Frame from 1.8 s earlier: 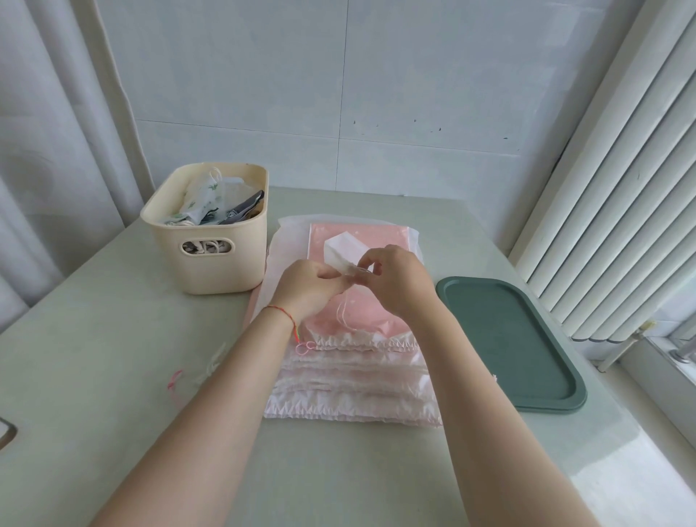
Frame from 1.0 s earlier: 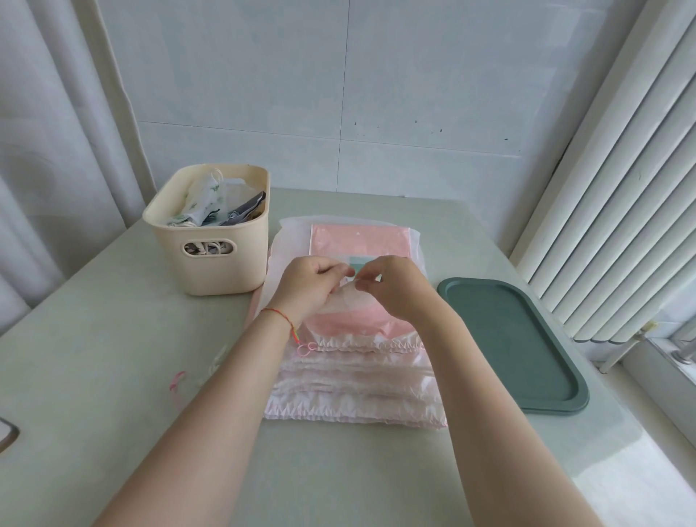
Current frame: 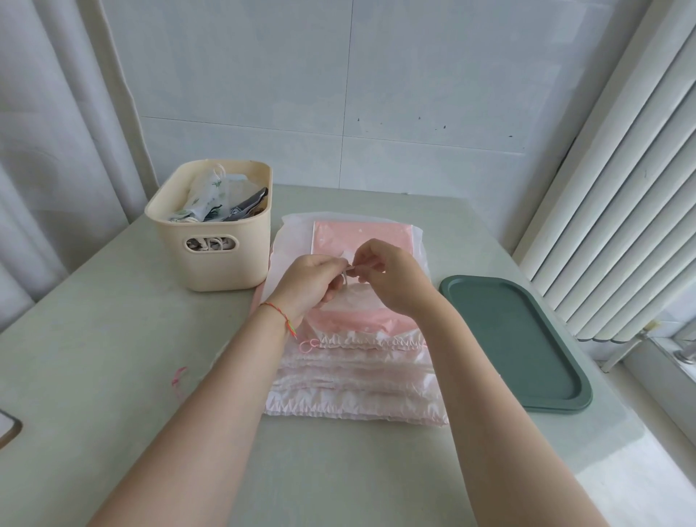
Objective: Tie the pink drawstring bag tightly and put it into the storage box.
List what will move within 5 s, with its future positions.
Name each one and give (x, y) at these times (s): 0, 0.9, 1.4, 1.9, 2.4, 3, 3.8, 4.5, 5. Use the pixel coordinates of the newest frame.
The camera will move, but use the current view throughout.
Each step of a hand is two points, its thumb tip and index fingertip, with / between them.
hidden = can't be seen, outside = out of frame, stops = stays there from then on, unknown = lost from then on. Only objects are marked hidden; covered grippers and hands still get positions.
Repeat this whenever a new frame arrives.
small translucent white drawstring bag: (357, 298) (349, 307) (349, 292) (358, 282) (368, 273) (365, 282) (351, 294) (351, 300) (356, 296)
left hand: (343, 261)/(347, 278) (345, 264)/(339, 271) (346, 269)/(346, 275) (352, 274)/(349, 278) (356, 277)/(348, 273) (342, 303)/(327, 301) (328, 275)/(323, 288) (333, 289)/(326, 301) (353, 292)/(351, 268)
right hand: (357, 266)/(355, 266) (355, 275)/(350, 269) (359, 265)/(350, 263) (363, 270)/(357, 277) (357, 276)/(353, 281) (387, 267)/(373, 270) (360, 281)/(368, 262) (376, 277)/(398, 295) (369, 291)/(368, 275)

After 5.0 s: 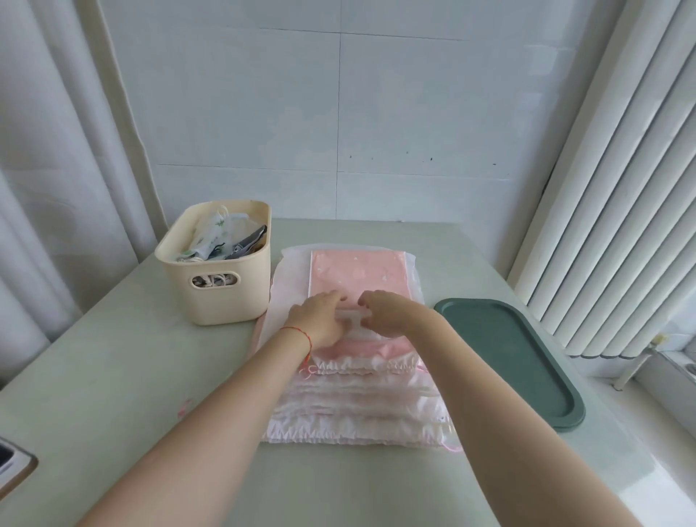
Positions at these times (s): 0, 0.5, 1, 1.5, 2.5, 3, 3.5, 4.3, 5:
small translucent white drawstring bag: (353, 323) (356, 299) (258, 206) (230, 252) (230, 247) stops
pink drawstring bag: (359, 299) (359, 299) (359, 299) (359, 299) (359, 299) (364, 304) (348, 301) (341, 306) (349, 306)
left hand: (349, 319)/(347, 296) (336, 290)/(332, 267) (176, 247)/(167, 232) (194, 240)/(205, 260) (308, 319)/(308, 327) (319, 360)/(320, 358) (288, 325)/(288, 333) (263, 327)/(264, 335) (283, 332)/(277, 345)
right hand: (364, 317)/(363, 302) (357, 295)/(356, 272) (280, 202)/(266, 185) (238, 245)/(237, 259) (337, 338)/(348, 340) (375, 339)/(378, 346) (407, 331)/(406, 335) (451, 308)/(445, 342) (421, 317)/(440, 335)

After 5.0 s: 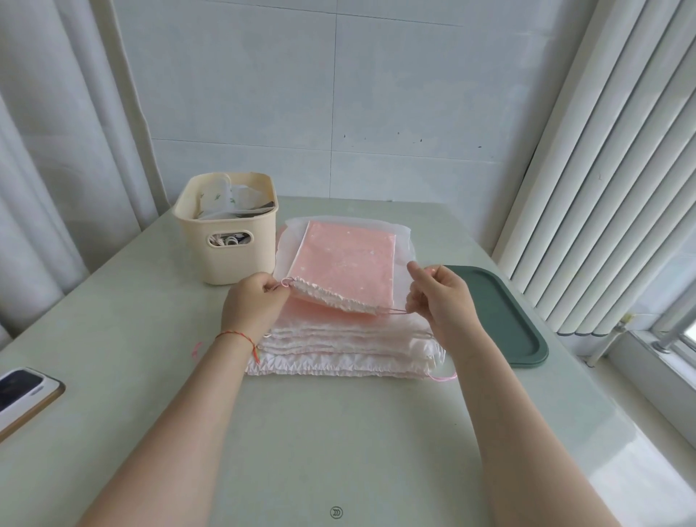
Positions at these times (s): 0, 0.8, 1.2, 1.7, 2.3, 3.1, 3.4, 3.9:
left hand: (284, 285)/(278, 296) (376, 283)/(378, 287) (341, 286)/(356, 285) (330, 297)/(350, 300) (328, 285)/(347, 290) (368, 291)/(372, 282) (371, 286)/(378, 296) (381, 302)/(392, 306)
right hand: (408, 268)/(425, 283) (387, 265)/(377, 301) (356, 316)/(363, 316) (335, 341)/(339, 340) (328, 357)/(319, 351) (364, 281)/(363, 289) (370, 278)/(361, 284) (399, 283)/(390, 284)

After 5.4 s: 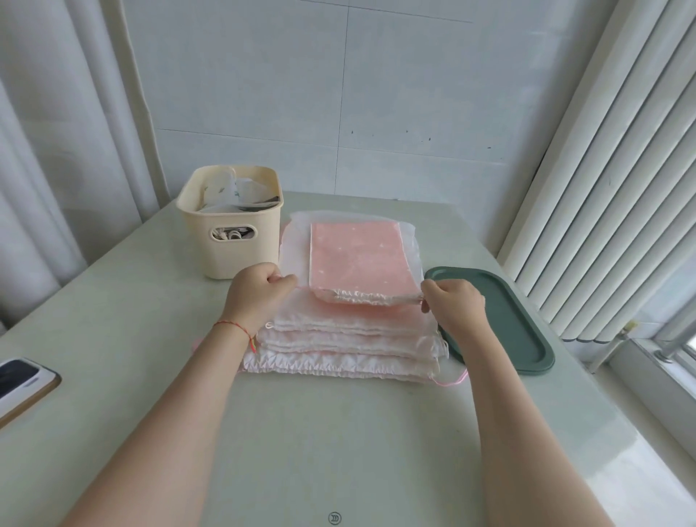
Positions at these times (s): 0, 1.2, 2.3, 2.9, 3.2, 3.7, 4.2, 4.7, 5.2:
pink drawstring bag: (360, 263) (350, 267) (353, 263) (355, 253) (376, 262) (356, 255) (358, 255) (353, 248) (351, 248)
left hand: (292, 278)/(268, 286) (292, 256)/(302, 275) (344, 243)/(350, 267) (343, 249)/(349, 255) (367, 225)/(374, 227) (356, 265)/(343, 274) (347, 276)/(330, 289) (353, 250)/(360, 253) (367, 250)/(369, 269)
right hand: (430, 286)/(429, 313) (404, 270)/(414, 288) (380, 231)/(378, 233) (370, 268)/(375, 267) (378, 272)/(405, 278) (391, 259)/(406, 265) (364, 277)/(373, 284) (383, 234)/(377, 245) (363, 223)/(359, 242)

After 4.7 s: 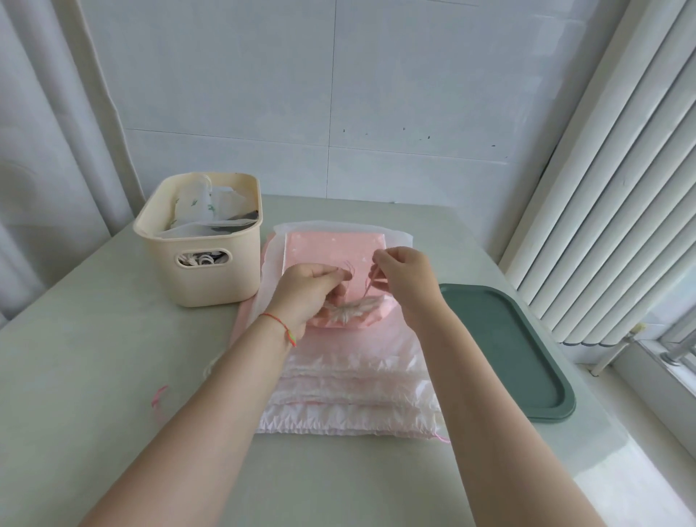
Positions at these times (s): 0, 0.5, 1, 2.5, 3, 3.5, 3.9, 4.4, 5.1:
pink drawstring bag: (344, 272) (340, 274) (347, 277) (353, 281) stops
left hand: (343, 275)/(352, 279) (359, 276)/(362, 299) (343, 279)/(352, 288) (339, 282)/(343, 279) (342, 280)/(345, 277) (338, 280)/(340, 273) (324, 275)/(328, 270) (323, 267)/(329, 272) (323, 280)/(329, 282)
right hand: (377, 255)/(371, 268) (353, 246)/(350, 266) (371, 273)/(376, 278) (356, 291)/(348, 270) (349, 293)/(345, 272) (349, 295)/(343, 278) (374, 287)/(368, 245) (368, 295)/(337, 290) (348, 299)/(344, 303)

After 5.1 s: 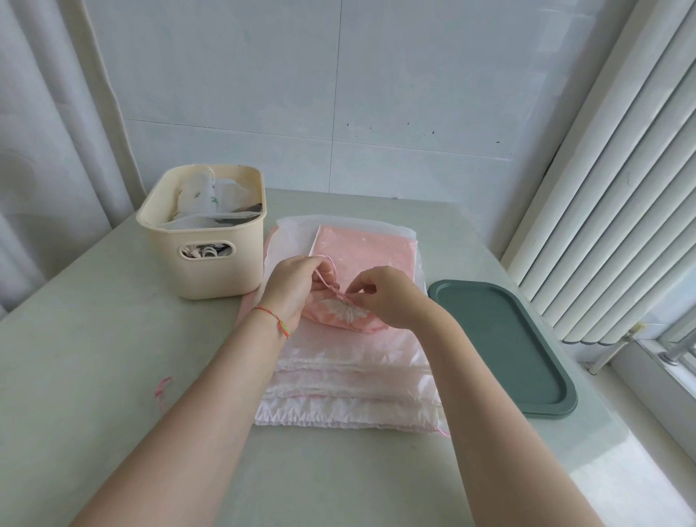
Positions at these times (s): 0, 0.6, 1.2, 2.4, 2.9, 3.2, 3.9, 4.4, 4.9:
pink drawstring bag: (359, 274) (358, 286) (354, 293) (352, 259) (346, 271) (341, 272) (346, 274) stops
left hand: (326, 274)/(333, 277) (304, 260)/(315, 267) (286, 233)/(298, 238) (340, 252)/(343, 271) (347, 272)/(344, 287) (350, 276)/(341, 300) (333, 269)/(340, 282) (341, 269)/(332, 265) (343, 287)/(343, 288)
right hand: (352, 294)/(347, 297) (377, 241)/(396, 253) (327, 306)/(355, 310) (368, 288)/(359, 291) (368, 273)/(368, 281) (362, 233)/(356, 255) (350, 277)/(353, 276) (346, 286)/(351, 271) (348, 278)/(350, 273)

